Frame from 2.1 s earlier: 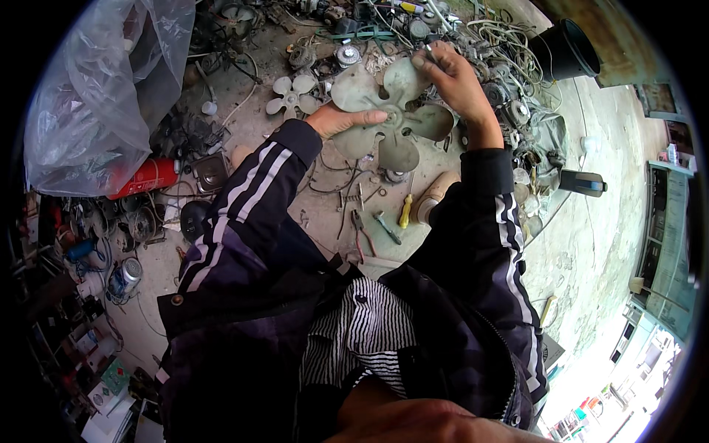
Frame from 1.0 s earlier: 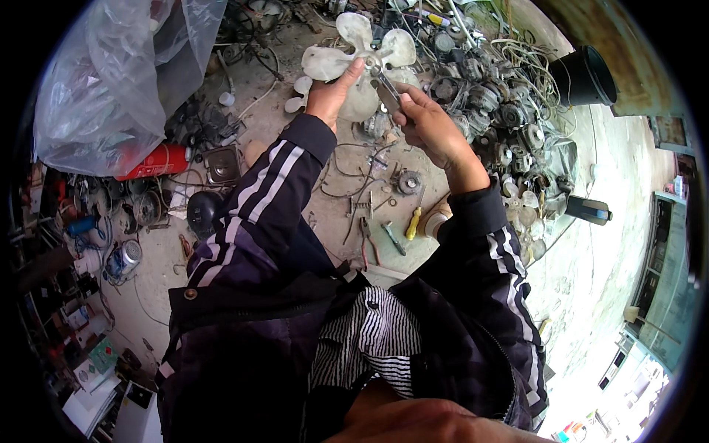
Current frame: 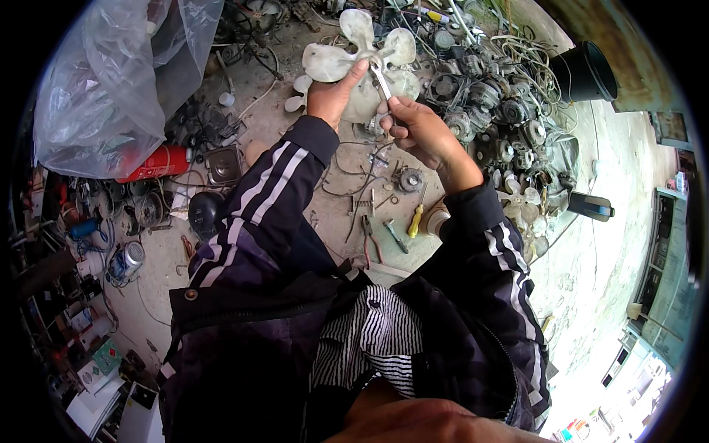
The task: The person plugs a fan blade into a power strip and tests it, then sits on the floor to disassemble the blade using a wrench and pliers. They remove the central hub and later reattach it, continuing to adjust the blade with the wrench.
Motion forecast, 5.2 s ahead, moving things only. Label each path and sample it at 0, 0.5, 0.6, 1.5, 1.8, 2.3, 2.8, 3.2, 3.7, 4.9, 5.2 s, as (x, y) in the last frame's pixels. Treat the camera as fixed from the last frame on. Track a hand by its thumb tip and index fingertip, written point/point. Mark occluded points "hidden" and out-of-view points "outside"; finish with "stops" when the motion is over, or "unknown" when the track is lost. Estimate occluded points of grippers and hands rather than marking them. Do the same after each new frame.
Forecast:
large off-white five-blade fan: (369, 61) (369, 62) (369, 63) (370, 66) (374, 68) (374, 86) (365, 72) (371, 78) (377, 90) (371, 67) (376, 76)
small silver wrench: (384, 86) (386, 85) (385, 86) (383, 89) (386, 89) (401, 101) (386, 97) (383, 100) (405, 99) (387, 92) (403, 89)
left hand: (364, 63)/(356, 60) (365, 63)/(357, 61) (364, 64)/(357, 63) (369, 74)/(357, 65) (372, 75)/(359, 68) (370, 94)/(354, 78) (362, 76)/(351, 69) (374, 86)/(361, 77) (376, 103)/(358, 81) (370, 75)/(354, 63) (375, 87)/(359, 70)
right hand: (393, 98)/(381, 111) (393, 98)/(385, 113) (394, 98)/(386, 115) (387, 99)/(380, 118) (390, 101)/(389, 123) (411, 109)/(414, 119) (396, 104)/(388, 118) (387, 113)/(379, 125) (419, 99)/(421, 105) (394, 107)/(385, 114) (419, 95)/(419, 98)

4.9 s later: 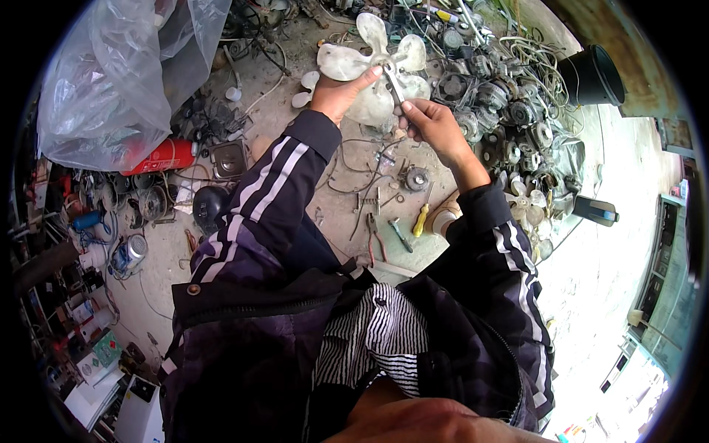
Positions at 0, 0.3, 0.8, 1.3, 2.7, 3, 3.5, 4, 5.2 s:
large off-white five-blade fan: (381, 64) (387, 74) (375, 64) (381, 67) (382, 69) (382, 73) (386, 87) (380, 67) (381, 65)
small silver wrench: (397, 90) (413, 87) (408, 86) (394, 95) (398, 94) (395, 96) (424, 83) (393, 94) (401, 88)
left hand: (381, 72)/(364, 60) (385, 85)/(369, 67) (374, 69)/(361, 59) (379, 74)/(364, 61) (380, 75)/(367, 66) (379, 78)/(365, 68) (385, 94)/(370, 77) (378, 74)/(365, 63) (378, 71)/(365, 62)
right hand: (404, 105)/(395, 112) (429, 94)/(428, 97) (423, 98)/(409, 104) (400, 111)/(390, 118) (406, 107)/(396, 116) (401, 110)/(392, 119) (437, 95)/(429, 106) (398, 109)/(384, 114) (409, 100)/(398, 112)

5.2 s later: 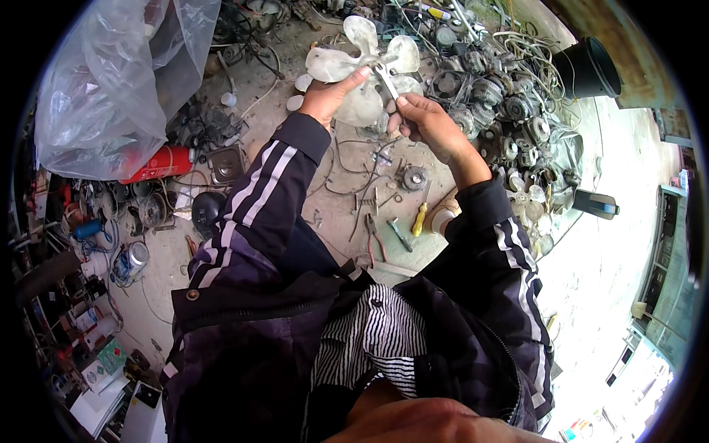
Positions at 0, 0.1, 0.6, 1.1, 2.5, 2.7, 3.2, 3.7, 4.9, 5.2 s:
large off-white five-blade fan: (371, 65) (373, 67) (377, 70) (378, 93) (381, 87) (372, 73) (378, 71) (380, 74) (377, 69) (378, 76)
small silver wrench: (391, 87) (388, 90) (392, 95) (408, 104) (414, 91) (396, 92) (393, 96) (391, 99) (390, 94) (398, 97)
left hand: (368, 72)/(355, 63) (369, 74)/(355, 64) (376, 76)/(362, 64) (375, 101)/(360, 79) (378, 97)/(363, 76) (369, 79)/(357, 69) (375, 77)/(362, 67) (378, 83)/(363, 70) (375, 77)/(360, 65) (376, 85)/(359, 69)
right hand: (400, 100)/(389, 112) (395, 103)/(386, 114) (394, 107)/(387, 120) (423, 105)/(426, 117) (427, 100)/(422, 113) (408, 103)/(399, 116) (399, 105)/(391, 120) (394, 110)/(391, 130) (395, 102)/(389, 121) (402, 107)/(402, 126)

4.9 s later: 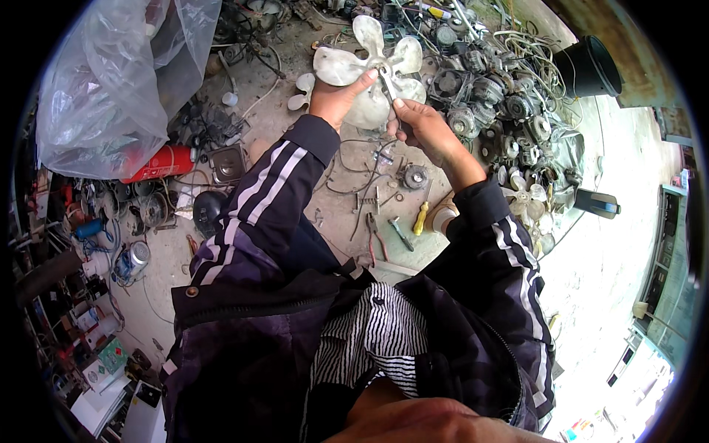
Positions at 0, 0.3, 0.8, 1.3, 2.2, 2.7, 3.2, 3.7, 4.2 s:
large off-white five-blade fan: (378, 68) (379, 74) (370, 67) (375, 67) (375, 70) (380, 72) (380, 93) (375, 69) (376, 66)
small silver wrench: (391, 92) (398, 95) (400, 88) (392, 90) (404, 86) (391, 96) (405, 100) (395, 90) (394, 89)
left hand: (376, 75)/(360, 63) (376, 83)/(359, 67) (367, 73)/(354, 60) (372, 73)/(357, 63) (371, 77)/(356, 63) (377, 78)/(362, 66) (370, 96)/(351, 74) (371, 74)/(359, 65) (370, 72)/(358, 64)
right hand: (395, 100)/(390, 119) (402, 105)/(403, 124) (410, 96)/(406, 115) (398, 99)/(390, 114) (417, 94)/(408, 111) (395, 103)/(390, 125) (420, 103)/(423, 102) (407, 96)/(399, 113) (402, 98)/(393, 112)

